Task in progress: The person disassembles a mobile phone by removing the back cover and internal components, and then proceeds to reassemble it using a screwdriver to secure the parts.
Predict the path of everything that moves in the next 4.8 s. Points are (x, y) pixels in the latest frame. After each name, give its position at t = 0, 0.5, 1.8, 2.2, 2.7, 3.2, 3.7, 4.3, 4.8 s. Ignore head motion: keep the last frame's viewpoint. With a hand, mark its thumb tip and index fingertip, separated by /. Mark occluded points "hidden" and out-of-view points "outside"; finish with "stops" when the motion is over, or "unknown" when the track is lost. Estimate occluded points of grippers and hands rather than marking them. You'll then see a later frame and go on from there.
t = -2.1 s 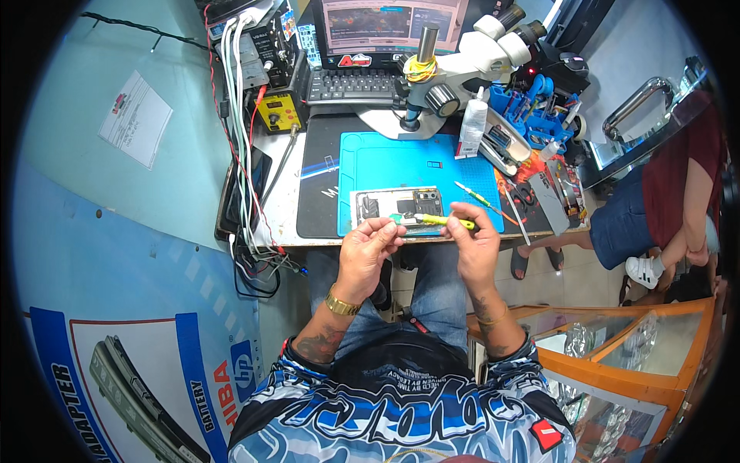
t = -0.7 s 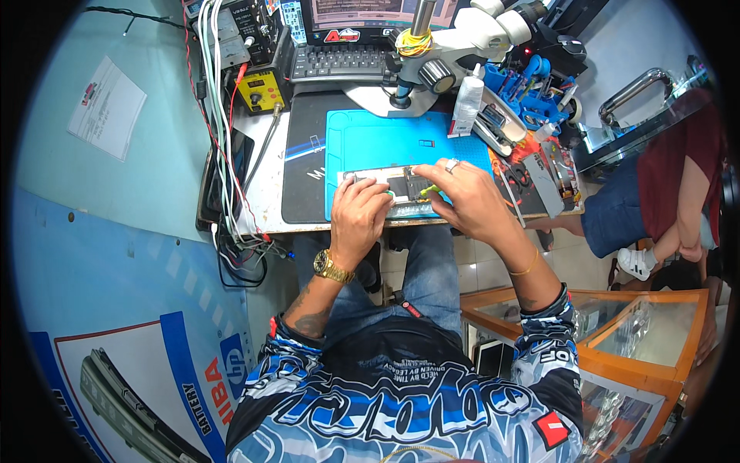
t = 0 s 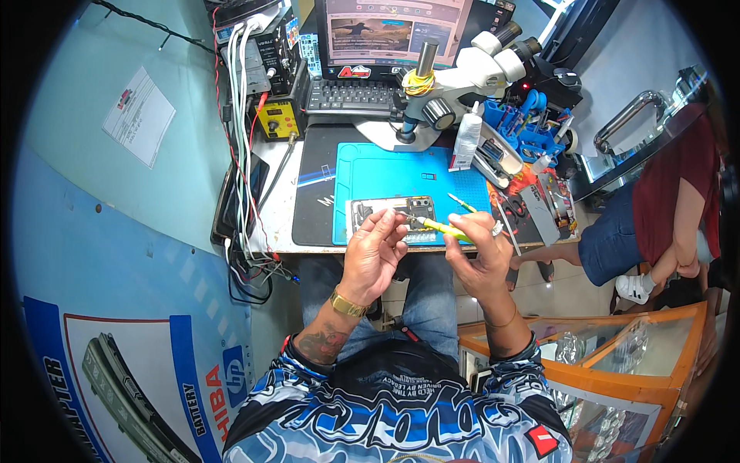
yellow-green precision screwdriver: (447, 229) (451, 240) (446, 225) (446, 226) (429, 199) hidden hidden (416, 206) (440, 205)
left hand: (384, 216)/(388, 211) (393, 233)/(394, 229) (395, 231)/(395, 228) (396, 232)/(396, 228) (392, 232)/(392, 228) (391, 230)/(390, 225) (388, 228)/(389, 222) (389, 227)/(390, 220) (370, 210)/(379, 211)
right hand: (446, 239)/(452, 218) (453, 245)/(458, 216) (444, 232)/(438, 202) (443, 234)/(436, 205) (432, 232)/(423, 204) (418, 219)/(419, 204) (415, 217)/(422, 205) (419, 216)/(424, 205) (442, 208)/(444, 201)

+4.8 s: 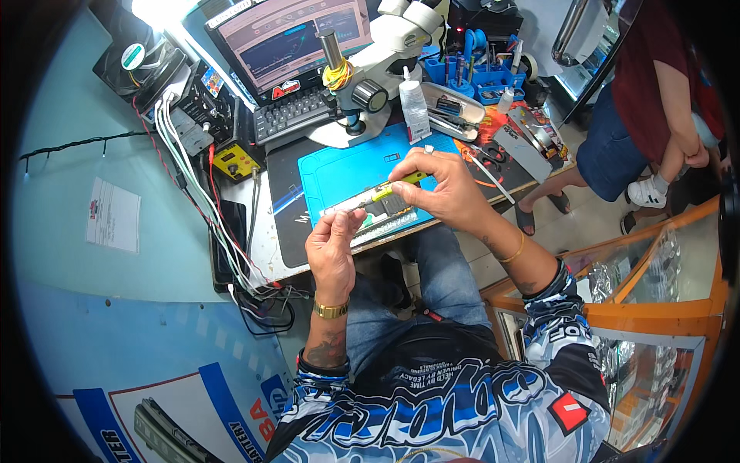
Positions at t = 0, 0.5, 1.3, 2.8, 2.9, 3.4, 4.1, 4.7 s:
yellow-green precision screwdriver: (394, 186) (400, 200) (402, 189) (388, 188) (388, 188) (384, 188) (384, 196) (380, 208)
left hand: (338, 214)/(348, 212) (350, 223)/(358, 220) (395, 234)/(376, 212) (402, 240)/(376, 212) (402, 240)/(376, 212) (400, 238)/(377, 211) (365, 230)/(361, 223) (348, 238)/(353, 234)
right hand: (397, 190)/(398, 181) (408, 202)/(409, 194) (407, 192)/(409, 184) (384, 185)/(382, 172) (382, 185)/(382, 172) (386, 184)/(383, 171) (381, 189)/(378, 180) (373, 204)/(371, 202)

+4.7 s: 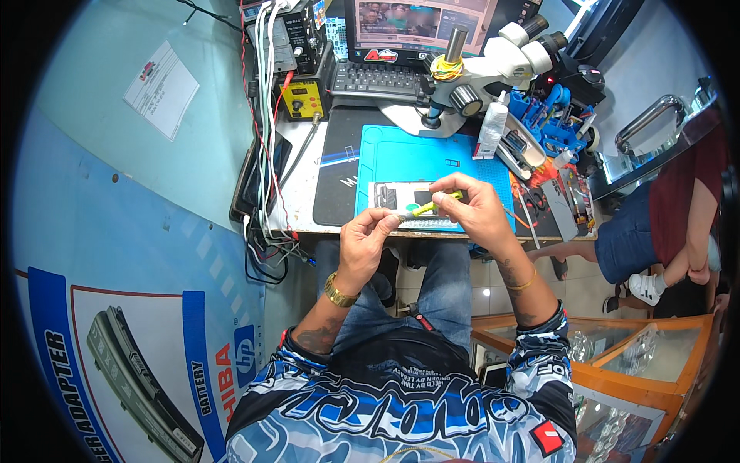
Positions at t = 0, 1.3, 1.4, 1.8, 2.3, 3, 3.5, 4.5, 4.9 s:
yellow-green precision screwdriver: (437, 203) (426, 210) (433, 196) (410, 170) (410, 169) (405, 169) (404, 169) (389, 169) (388, 167)
left hand: (391, 218)/(396, 216) (374, 216)/(368, 206) (389, 220)/(374, 197) (415, 236)/(399, 203) stops
right hand: (434, 197)/(430, 194) (438, 215)/(435, 207) (438, 202)/(438, 194) (412, 173)/(414, 167) (411, 171)/(413, 164) (410, 172)/(408, 163) (408, 173)/(409, 165) (376, 159)/(390, 154) (379, 162)/(378, 150)

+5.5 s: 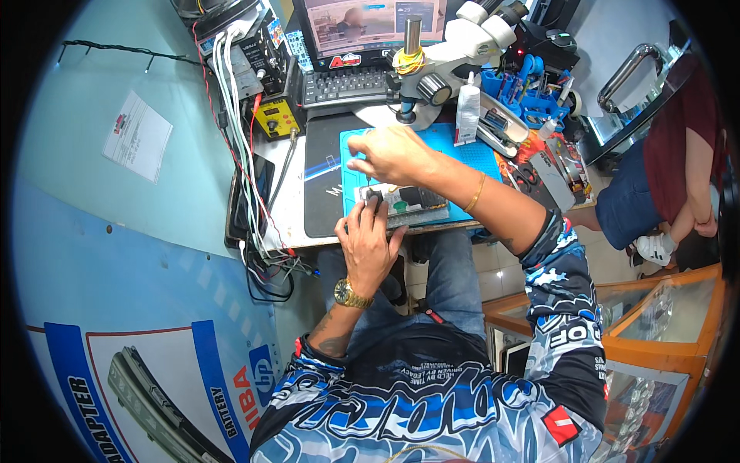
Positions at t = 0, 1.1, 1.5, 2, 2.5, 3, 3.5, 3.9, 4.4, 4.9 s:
black smartphone with open back: (404, 199) (402, 211) (379, 201) (396, 250) (396, 266) (404, 274) (412, 284) (416, 297) (434, 298) (433, 294)
yellow-green precision screwdriver: (369, 169) (400, 154) (410, 146) stops
pale green multi-head charging cable: hidden hidden hidden hidden hidden hidden (323, 317) (318, 326) (337, 323) (346, 323)
left hand: (402, 229)/(384, 204) (383, 232)/(382, 215) (349, 215)/(365, 214) (369, 263)/(391, 280) (341, 277)/(351, 275) (316, 264)/(309, 276) (329, 329)/(330, 329) (326, 333)/(334, 331) (374, 341)/(373, 328) (381, 330)/(382, 321)
right hand: (360, 165)/(362, 155) (416, 159)/(410, 150) (413, 202)/(408, 177) (394, 264)/(392, 229) (402, 276)/(387, 260) (407, 299)/(389, 276) (419, 308)/(397, 289) (447, 280)/(395, 298) (459, 281)/(415, 293) (457, 279)/(415, 287)

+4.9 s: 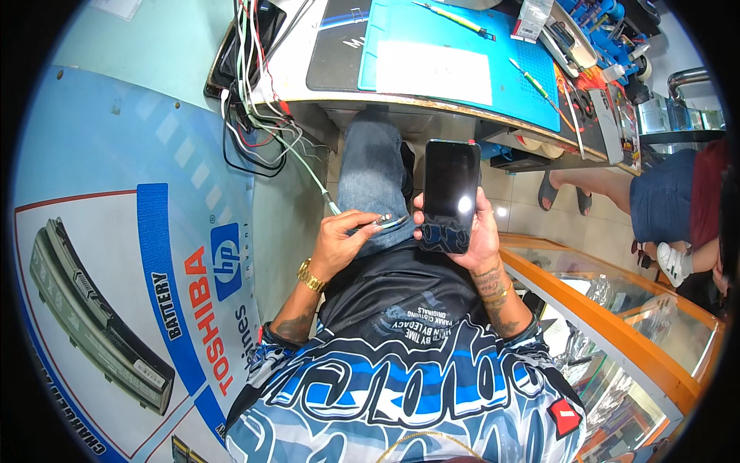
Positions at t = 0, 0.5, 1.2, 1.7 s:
black smartphone with open back: (450, 196) (462, 192) (457, 186) (461, 116)
pale green multi-head charging cable: (335, 210) (324, 208) (345, 204) (353, 194)
left hand: (376, 227)/(379, 216) (376, 226)/(374, 214) (385, 229)/(389, 215) (416, 201)/(421, 190)
right hand: (483, 185)/(430, 181) (497, 183)/(442, 179) (493, 175)/(436, 169) (500, 113)/(454, 88)

